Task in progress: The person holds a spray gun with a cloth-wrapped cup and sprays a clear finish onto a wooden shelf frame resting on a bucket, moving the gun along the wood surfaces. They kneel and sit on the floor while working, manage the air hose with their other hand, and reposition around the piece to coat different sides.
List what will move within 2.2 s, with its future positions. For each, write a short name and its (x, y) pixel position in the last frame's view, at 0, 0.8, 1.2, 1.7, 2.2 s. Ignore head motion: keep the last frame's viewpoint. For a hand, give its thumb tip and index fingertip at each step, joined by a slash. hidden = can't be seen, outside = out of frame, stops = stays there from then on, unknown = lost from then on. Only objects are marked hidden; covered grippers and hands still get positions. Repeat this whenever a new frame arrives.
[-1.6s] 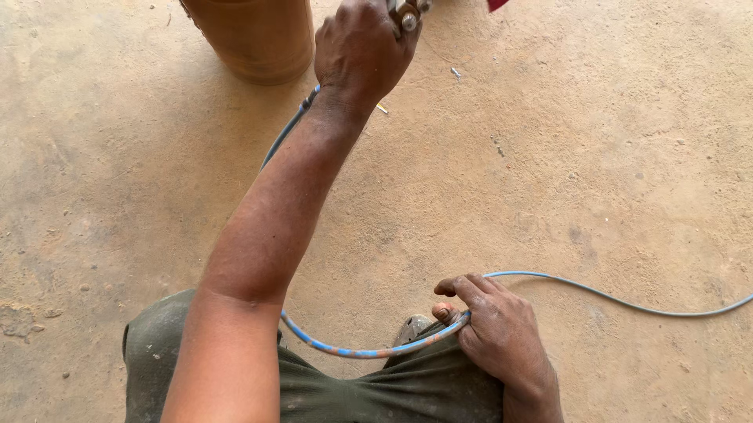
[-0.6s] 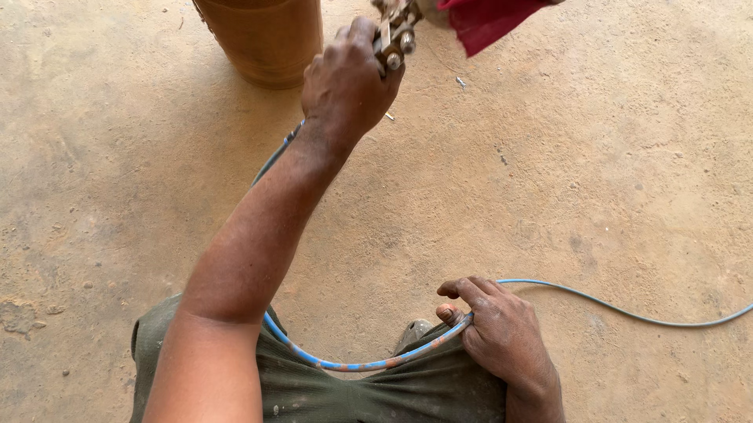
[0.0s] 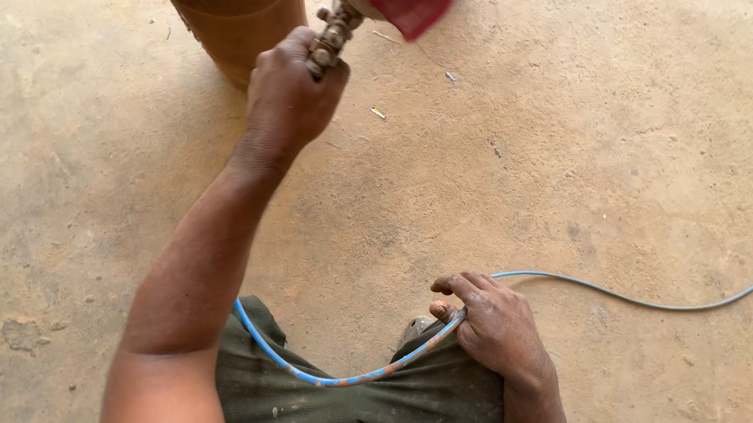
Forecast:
spray gun with red cloth-wrapped cup: (339, 26) (274, 97) (320, 4) (279, 5) outside
left hand: (331, 63)/(321, 59) outside/(313, 1) outside/(349, 28) (299, 9)/(303, 26) outside/(312, 1)

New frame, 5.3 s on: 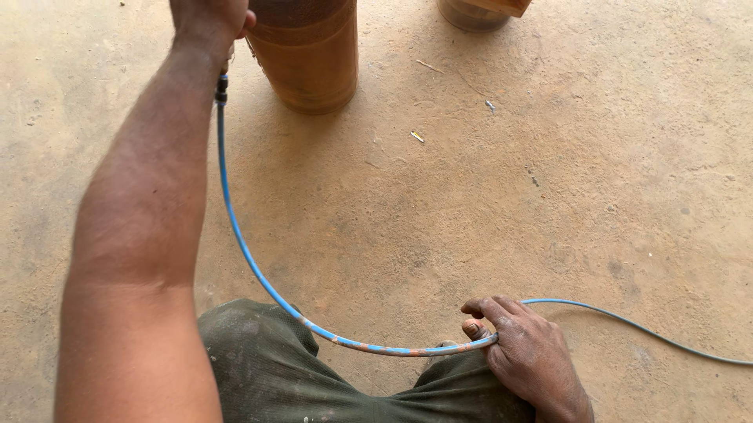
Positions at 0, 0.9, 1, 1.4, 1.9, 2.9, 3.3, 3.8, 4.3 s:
spray gun with red cloth-wrapped cup: (226, 61) (217, 64) (208, 71) (238, 63) outside outside outside outside outside
blue air hose: (424, 351) (422, 354) (421, 352) (423, 350) (424, 337) (438, 325) (442, 316) (451, 315) (444, 318)
left hand: outside outside/(224, 5) outside/(211, 4) outside/(253, 5) outside outside outside outside outside
right hand: (463, 321)/(467, 309) (462, 317)/(466, 304) (461, 315)/(466, 304) (457, 313)/(464, 302) (462, 312)/(466, 299) (479, 310)/(479, 298) (482, 309)/(483, 301) (490, 309)/(490, 304) (482, 308)/(482, 303)

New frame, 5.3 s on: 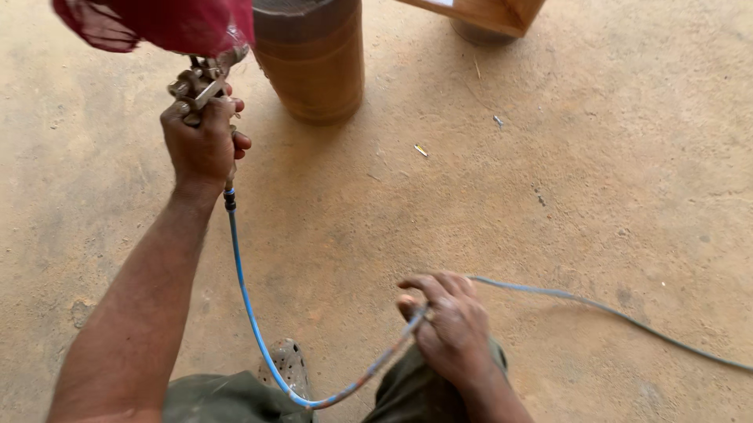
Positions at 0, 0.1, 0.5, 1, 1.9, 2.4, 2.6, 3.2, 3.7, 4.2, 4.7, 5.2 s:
spray gun with red cloth-wrapped cup: (205, 73) (215, 84) (335, 90) (358, 79) (241, 11) outside (222, 5) (267, 4) (272, 10) (278, 6) (286, 7) (277, 18)
blue air hose: (382, 360) (371, 354) (381, 321) (373, 314) (328, 374) (333, 366) (344, 361) (357, 351) (363, 347) (376, 345) (377, 346) (384, 346)
left hand: (223, 97)/(231, 100) (233, 106)/(242, 110) (361, 144)/(365, 141) (360, 134)/(367, 138) (241, 45)/(247, 59) (223, 25)/(240, 32) (224, 32)/(241, 34) (267, 32)/(277, 40) (274, 32)/(285, 37) (284, 13)/(292, 28) (289, 18)/(297, 30) (282, 7)/(293, 17)
right hand: (402, 298)/(406, 284) (382, 292)/(388, 278) (384, 268)/(390, 256) (390, 251)/(402, 246) (378, 301)/(402, 301) (382, 295)/(407, 296) (392, 283)/(419, 290) (397, 279)/(428, 289) (400, 276)/(432, 289) (411, 276)/(442, 294) (414, 274)/(443, 293) (417, 272)/(448, 293)

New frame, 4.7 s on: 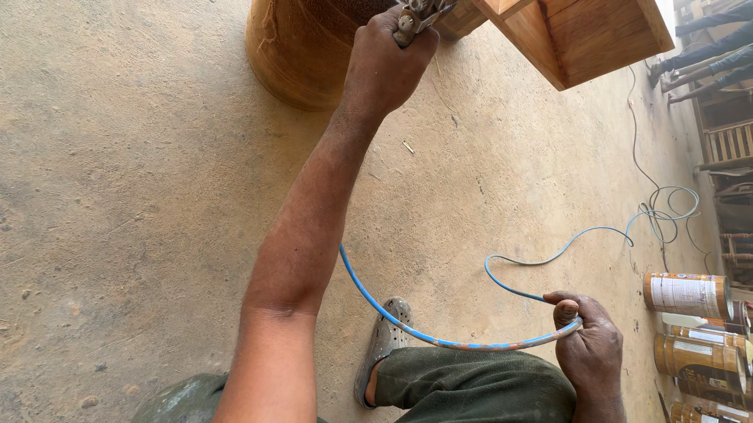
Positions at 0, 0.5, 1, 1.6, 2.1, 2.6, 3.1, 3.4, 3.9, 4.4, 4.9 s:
spray gun with red cloth-wrapped cup: (419, 13) (418, 29) (419, 26) (416, 24) (468, 23) (391, 17) outside outside outside outside outside
blue air hose: (515, 345) (523, 345) (522, 342) (521, 342) (512, 346) (499, 335) (443, 301) (433, 291) (461, 292) (413, 301) (411, 292)
left hand: (426, 32)/(419, 43) (442, 28)/(443, 39) (434, 34)/(437, 40) (432, 29)/(427, 40) (446, 65)/(438, 69) (390, 48)/(382, 48) outside outside outside outside outside
right hand: (561, 295)/(550, 298) (566, 294)/(557, 298) (562, 291)/(554, 295) (562, 293)/(553, 297) (552, 286)/(543, 289) (531, 275)/(524, 274) (461, 237)/(461, 232) (436, 241)/(440, 233) (461, 247)/(467, 234) (408, 267)/(411, 253) (410, 261)/(413, 249)

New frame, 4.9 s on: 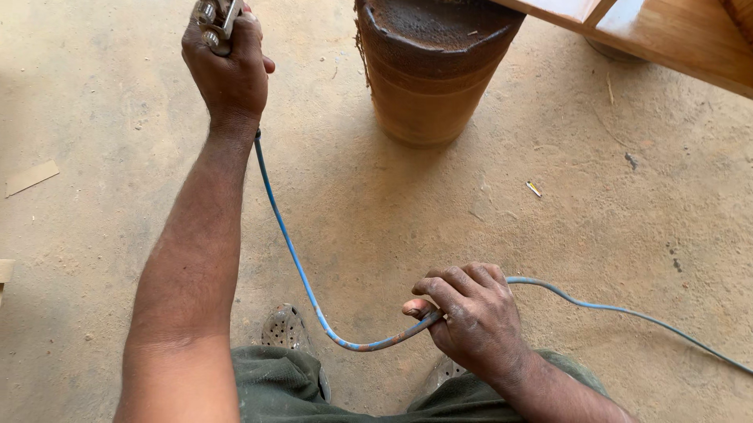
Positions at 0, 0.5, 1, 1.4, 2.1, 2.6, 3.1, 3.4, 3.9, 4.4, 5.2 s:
spray gun with red cloth-wrapped cup: (218, 15) (227, 12) (254, 18) (243, 24) (299, 94) (295, 81) (297, 62) (299, 51) (231, 6) (261, 16) (224, 5)
blue air hose: (394, 341) (403, 346) (404, 330) (402, 331) (408, 332) (408, 329) (418, 321) (418, 323) (411, 326) (411, 334) (408, 333)
left hand: (241, 14)/(251, 16) (249, 17)/(259, 29) outside/(285, 23) outside/(276, 33) outside/(317, 16) outside/(301, 2) outside outside outside/(266, 9) outside/(287, 12) (246, 12)/(262, 25)
right hand: (404, 305)/(419, 295) (411, 309)/(426, 302) (412, 299)/(428, 292) (410, 298)/(426, 293) (422, 294)/(433, 287) (423, 290)/(433, 285) (430, 286)/(441, 283) (430, 283)/(440, 280) (423, 287)/(433, 283) stops

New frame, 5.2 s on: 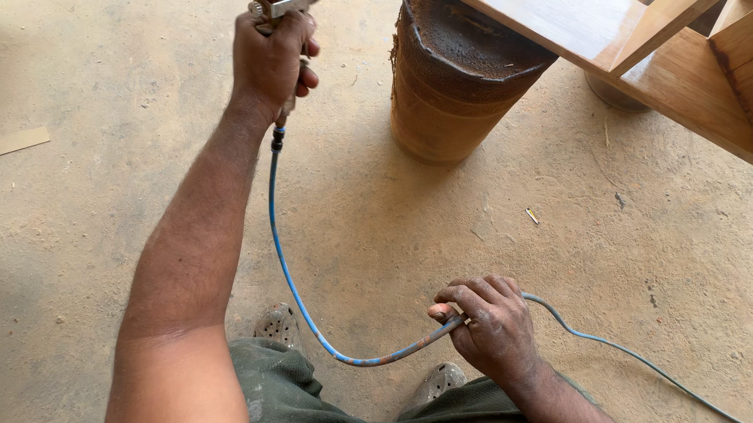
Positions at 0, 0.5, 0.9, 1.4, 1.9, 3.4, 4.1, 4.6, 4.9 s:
spray gun with red cloth-wrapped cup: (280, 8) (244, 12) (189, 6) (342, 45) (548, 127) (364, 78) (239, 2) (219, 19) (215, 68)
blue air hose: (418, 345) (424, 343) (422, 333) (412, 366) (425, 404) (413, 400) (419, 356) (415, 303) (431, 386)
left hand: (301, 18)/(311, 32) (262, 14)/(274, 32) outside/(244, 1) (364, 71)/(377, 61) (568, 167)/(581, 167) (369, 110)/(375, 113) (250, 31)/(262, 34) (250, 25)/(259, 25) (248, 137)/(250, 154)
right hand: (432, 306)/(443, 302) (435, 305)/(445, 302) (434, 301)/(444, 297) (417, 329)/(436, 323) (418, 377)/(443, 366) (416, 364)/(439, 352) (433, 323)/(450, 320) (450, 266)/(458, 265) (481, 330)/(487, 324)

